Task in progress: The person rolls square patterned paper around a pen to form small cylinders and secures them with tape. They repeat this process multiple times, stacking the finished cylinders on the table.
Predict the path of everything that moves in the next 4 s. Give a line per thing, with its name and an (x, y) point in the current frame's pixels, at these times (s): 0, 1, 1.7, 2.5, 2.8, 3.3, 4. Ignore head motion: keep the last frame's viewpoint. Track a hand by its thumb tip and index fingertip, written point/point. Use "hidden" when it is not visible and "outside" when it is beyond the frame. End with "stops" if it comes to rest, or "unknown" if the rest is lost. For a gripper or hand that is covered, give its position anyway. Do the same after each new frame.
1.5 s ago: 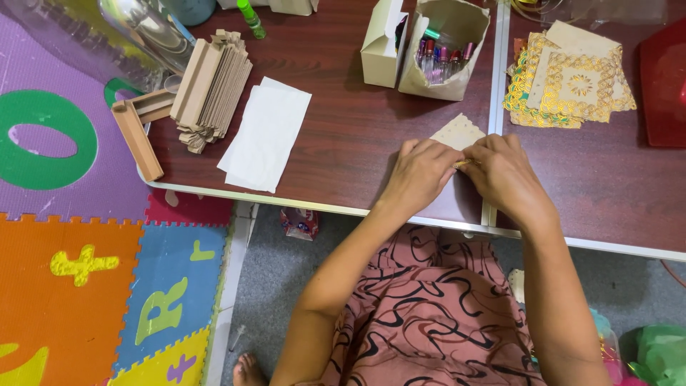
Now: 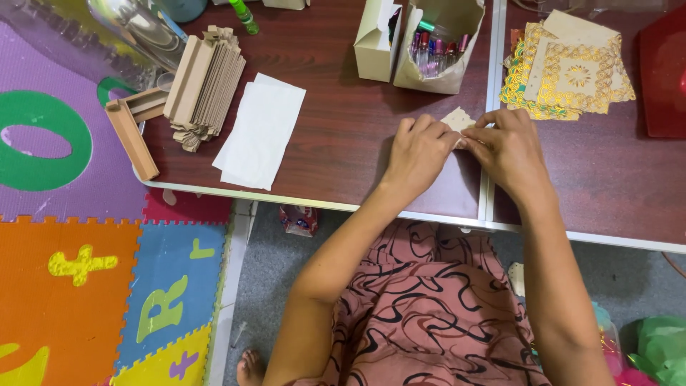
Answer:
left hand: (453, 141)/(455, 140) (448, 139)/(455, 132) (440, 127)/(447, 130) (451, 130)/(451, 128) (451, 128)/(450, 128) (453, 129)/(454, 129) (454, 131)/(451, 120)
right hand: (464, 143)/(466, 135) (466, 135)/(467, 126) (470, 101)/(469, 101) (468, 118)/(462, 110) (464, 125)/(460, 119) (461, 126)/(462, 132) (458, 126)/(462, 129)

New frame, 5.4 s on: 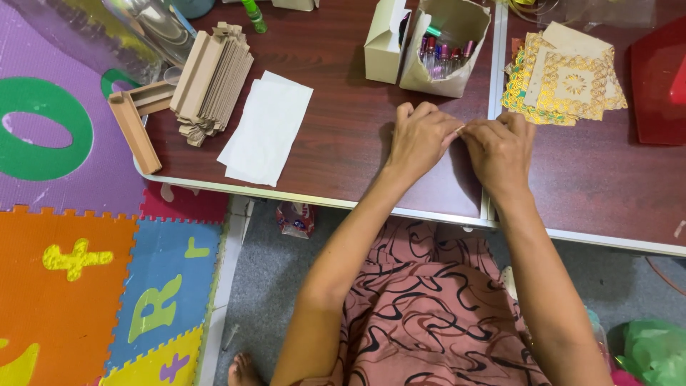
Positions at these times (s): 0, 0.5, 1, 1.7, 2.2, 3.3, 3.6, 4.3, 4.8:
gold patterned paper square: (461, 130) (461, 132) (473, 134) (478, 139) (479, 139) (481, 139) (475, 140) (470, 139) (482, 135)
left hand: (455, 134)/(458, 128) (456, 138)/(461, 129) (459, 138)/(463, 130) (464, 144)/(469, 133) (464, 145)/(469, 132) (463, 146)/(466, 139) (459, 148)/(467, 128) (461, 146)/(467, 129) (457, 141)/(465, 126)
right hand: (463, 129)/(464, 131) (464, 134)/(466, 130) (586, 120)/(586, 109) outside outside (494, 153)/(525, 117) (477, 146)/(492, 135) (472, 144)/(472, 135) (468, 147)/(467, 135)

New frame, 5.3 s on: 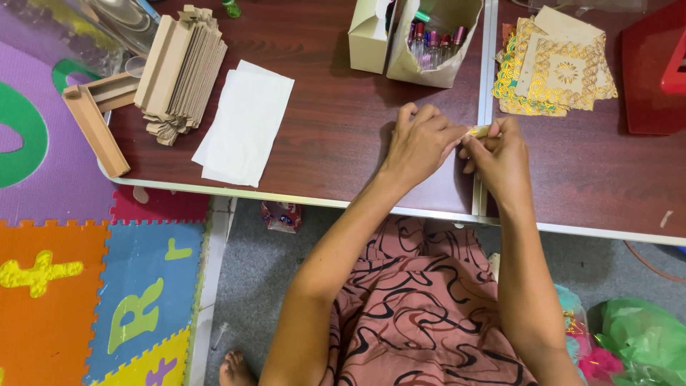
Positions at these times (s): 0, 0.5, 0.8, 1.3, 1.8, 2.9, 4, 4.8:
left hand: (457, 140)/(463, 135) (457, 135)/(466, 130) (456, 134)/(464, 132) (456, 134)/(466, 128) (453, 134)/(463, 125) (458, 130)/(462, 123) (459, 123)/(463, 115) (460, 123)/(466, 113)
right hand: (466, 138)/(487, 131) (471, 141)/(490, 130) (467, 138)/(487, 128) (466, 132)/(487, 124) (486, 140)/(493, 130) (477, 120)/(475, 123) (470, 117)/(470, 121) (469, 123)/(470, 120)

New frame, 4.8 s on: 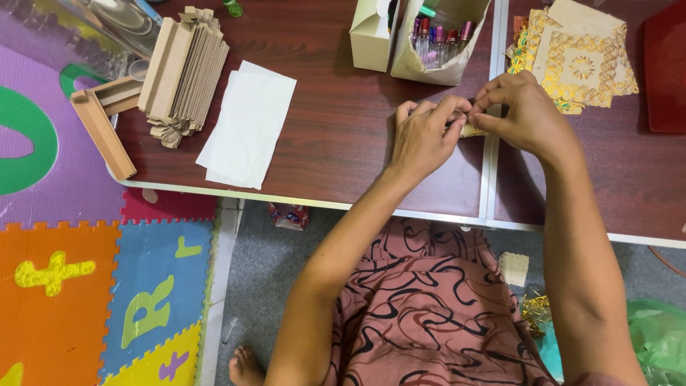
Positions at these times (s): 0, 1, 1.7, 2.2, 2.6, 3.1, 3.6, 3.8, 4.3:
gold patterned paper square: (469, 130) (459, 128) (460, 128) (458, 129) (457, 130) (462, 127) (478, 111) (482, 106) (471, 116)
left hand: (461, 120)/(468, 111) (459, 136)/(461, 111) (458, 138)/(458, 114) (458, 140)/(459, 116) (456, 139)/(458, 116) (459, 136)/(460, 114) (468, 126)/(446, 76) (482, 140)/(467, 111) (472, 121)/(476, 109)
right hand: (471, 120)/(473, 117) (469, 125)/(474, 123) (488, 132)/(473, 125) (470, 129)/(471, 127) (474, 134)/(470, 131) (477, 137)/(470, 118) (490, 117)/(498, 111) (501, 113)/(509, 119) (472, 146)/(492, 123)

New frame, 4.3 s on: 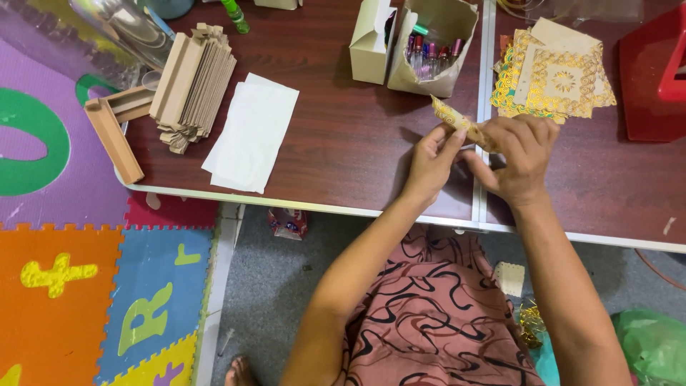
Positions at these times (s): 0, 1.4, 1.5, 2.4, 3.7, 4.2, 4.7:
gold patterned paper square: (463, 124) (514, 125) (575, 113) outside outside hidden hidden
left hand: (464, 130)/(468, 119) (478, 148)/(468, 115) (482, 169)/(476, 129) (497, 207)/(502, 191) (497, 205)/(502, 187) (491, 209)/(497, 191) (490, 211)/(495, 190)
right hand: (465, 152)/(483, 130) (510, 132)/(523, 123) (570, 124)/(587, 117) outside outside outside (529, 116)/(538, 107)

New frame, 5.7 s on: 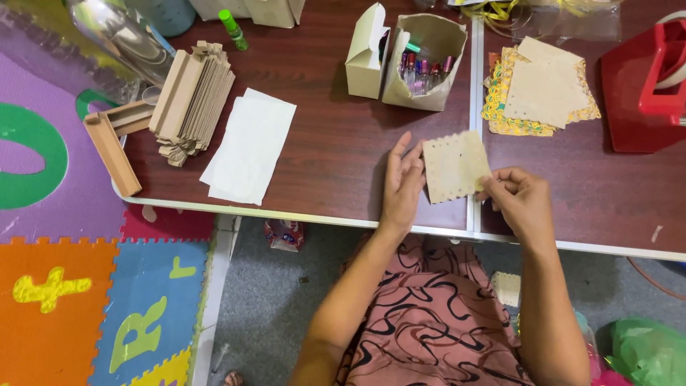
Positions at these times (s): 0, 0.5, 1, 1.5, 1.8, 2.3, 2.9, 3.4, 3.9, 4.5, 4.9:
gold patterned paper square: (456, 166) (452, 167) (444, 165) (447, 164) (451, 166) (443, 166) (441, 167) (446, 159) (447, 159) stops
clear pen-like vial with red cap: hidden hidden hidden hidden hidden hidden (457, 157) (441, 174) (443, 179) (452, 179) (450, 180)
left hand: (417, 164)/(405, 136) (415, 190)/(436, 177) (417, 199)/(432, 187) (420, 198)/(434, 186) (421, 198)/(436, 185) (419, 198)/(433, 186) (419, 196)/(429, 188) (417, 188)/(426, 171) (429, 187)/(442, 171) (426, 184)/(444, 176) (427, 182)/(444, 177)
right hand: (484, 179)/(486, 180) (497, 170)/(501, 154) (466, 180)/(466, 165) (468, 141)/(471, 120) (432, 46)/(437, 54) (418, 67)/(422, 47) (458, 169)/(455, 150) (450, 185)/(446, 169) (449, 185)/(446, 173) (447, 209)/(448, 199) (450, 194)/(452, 191)

